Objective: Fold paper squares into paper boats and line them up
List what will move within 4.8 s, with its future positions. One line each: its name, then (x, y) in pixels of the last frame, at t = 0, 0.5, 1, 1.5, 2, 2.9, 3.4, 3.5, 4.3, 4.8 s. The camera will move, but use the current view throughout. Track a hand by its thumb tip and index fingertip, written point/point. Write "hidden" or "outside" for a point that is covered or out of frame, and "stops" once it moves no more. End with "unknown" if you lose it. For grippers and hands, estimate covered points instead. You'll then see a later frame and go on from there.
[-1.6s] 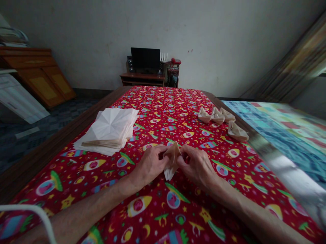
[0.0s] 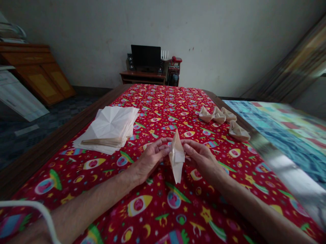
beige folded paper boat: (177, 157) (173, 158) (177, 162) (181, 159) (183, 161) (172, 153) (176, 155) (176, 155) (206, 135) (241, 126)
left hand: (174, 148)/(174, 141) (175, 149)/(174, 142) (177, 152)/(179, 145) (176, 149)/(178, 147) (172, 145)/(180, 150) (168, 142)/(173, 151) (172, 148)/(177, 155) (172, 148)/(177, 155) (171, 148)/(174, 148) (176, 156)/(176, 155)
right hand: (184, 145)/(177, 147) (180, 151)/(175, 156) (179, 152)/(178, 162) (181, 149)/(181, 150) (180, 150)/(181, 150) (190, 166)/(183, 158) (188, 164)/(188, 162) (187, 165)/(187, 157) (213, 136)/(211, 139) (250, 123)/(250, 127)

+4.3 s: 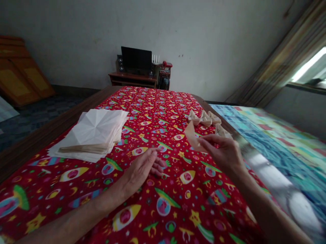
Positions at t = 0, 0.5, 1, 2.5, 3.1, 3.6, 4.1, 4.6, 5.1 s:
beige folded paper boat: (194, 138) (225, 128) (224, 128) hidden hidden (224, 132) stops
left hand: (161, 152)/(163, 152) (165, 161)/(166, 159) (164, 162)/(166, 162) (162, 164)/(166, 165) (164, 165)/(167, 166) stops
right hand: (200, 139)/(199, 142) (232, 126)/(232, 130) (230, 126)/(230, 129) unknown

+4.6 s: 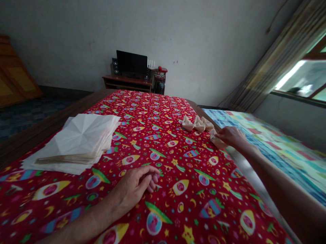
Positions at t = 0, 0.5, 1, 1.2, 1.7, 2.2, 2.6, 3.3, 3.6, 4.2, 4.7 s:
creased white paper square: (82, 134) (82, 134) (82, 134) (82, 134) (82, 134) (78, 133) (78, 134) (139, 154) (153, 160) (157, 167) (159, 159)
left hand: (156, 176)/(160, 176) (155, 175)/(160, 177) (94, 139)/(97, 136) (85, 150)/(86, 142) (90, 154)/(93, 146) (87, 148)/(90, 144) (82, 145)/(87, 145) (144, 171)/(149, 170) (160, 182)/(165, 178) (137, 169)/(146, 167) (141, 166)/(142, 170)
right hand: (216, 134)/(218, 136) (208, 135)/(211, 143) (178, 160)/(183, 168) (177, 160)/(183, 168) (178, 161)/(183, 168) (178, 161)/(183, 168) (177, 161)/(183, 168) (176, 165)/(174, 159) (178, 169)/(170, 168) (183, 169)/(175, 170) (180, 167)/(176, 172)

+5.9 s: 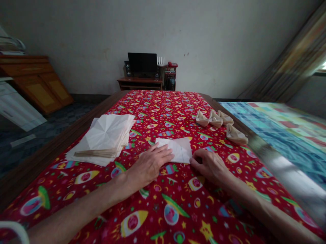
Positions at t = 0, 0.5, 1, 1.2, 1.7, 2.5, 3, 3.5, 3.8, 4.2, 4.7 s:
left hand: (159, 161)/(174, 157) (160, 169)/(176, 162) (162, 170)/(177, 164) (167, 163)/(175, 157) (168, 160)/(172, 151) (176, 165)/(181, 156) (176, 167)/(183, 158) (177, 172)/(184, 162) (175, 172)/(182, 162) (161, 172)/(168, 162) (172, 167)/(174, 158)
right hand: (192, 159)/(194, 163) (191, 156)/(194, 162) (191, 157)/(196, 164) (191, 157)/(195, 163) (191, 157)/(195, 163) (191, 157)/(195, 163) (190, 157)/(196, 163) (192, 160)/(188, 156) (182, 188)/(178, 162) (190, 187)/(184, 166) (180, 176)/(173, 161)

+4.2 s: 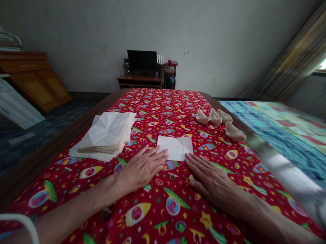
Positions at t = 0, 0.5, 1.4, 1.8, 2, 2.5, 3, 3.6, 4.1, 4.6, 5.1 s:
creased white paper square: (175, 148) (175, 145) (175, 147) (172, 150) (170, 152) (175, 163) (176, 155) stops
left hand: (162, 167)/(169, 158) (173, 163)/(174, 155) (168, 160)/(166, 143) (161, 155)/(168, 145) (159, 151)/(169, 149) (162, 165)/(167, 167) (164, 159)/(165, 159) (164, 152)/(166, 136) (166, 153)/(171, 145) (178, 172)/(184, 160) (179, 173)/(184, 161)
right hand: (190, 182)/(184, 161) (181, 171)/(174, 157) (177, 161)/(173, 161) (183, 159)/(176, 158) (186, 157)/(177, 156) (191, 169)/(187, 170) (190, 167)/(191, 174) (187, 158)/(193, 167) (187, 158)/(192, 166) (186, 156)/(192, 166) (190, 166)/(187, 164)

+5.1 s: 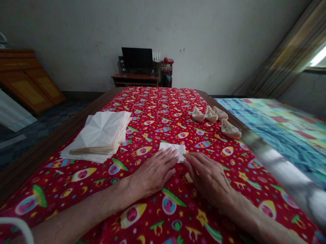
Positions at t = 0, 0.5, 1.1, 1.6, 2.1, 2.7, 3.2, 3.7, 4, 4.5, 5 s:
left hand: (175, 172)/(181, 159) (166, 172)/(172, 158) (173, 172)/(178, 159) (158, 163)/(164, 156) (156, 158)/(165, 149) (161, 164)/(170, 157) (164, 169)/(165, 170) (163, 161)/(158, 167) (162, 163)/(156, 169) (162, 163)/(156, 169) (163, 163)/(170, 154)
right hand: (186, 164)/(183, 162) (188, 185)/(180, 165) (187, 177)/(180, 166) (186, 156)/(188, 157) (184, 160)/(186, 163) (178, 165)/(180, 169) (182, 167)/(178, 168) (179, 161)/(180, 164) (182, 163)/(180, 166) (186, 176)/(176, 169) (184, 174)/(178, 172)

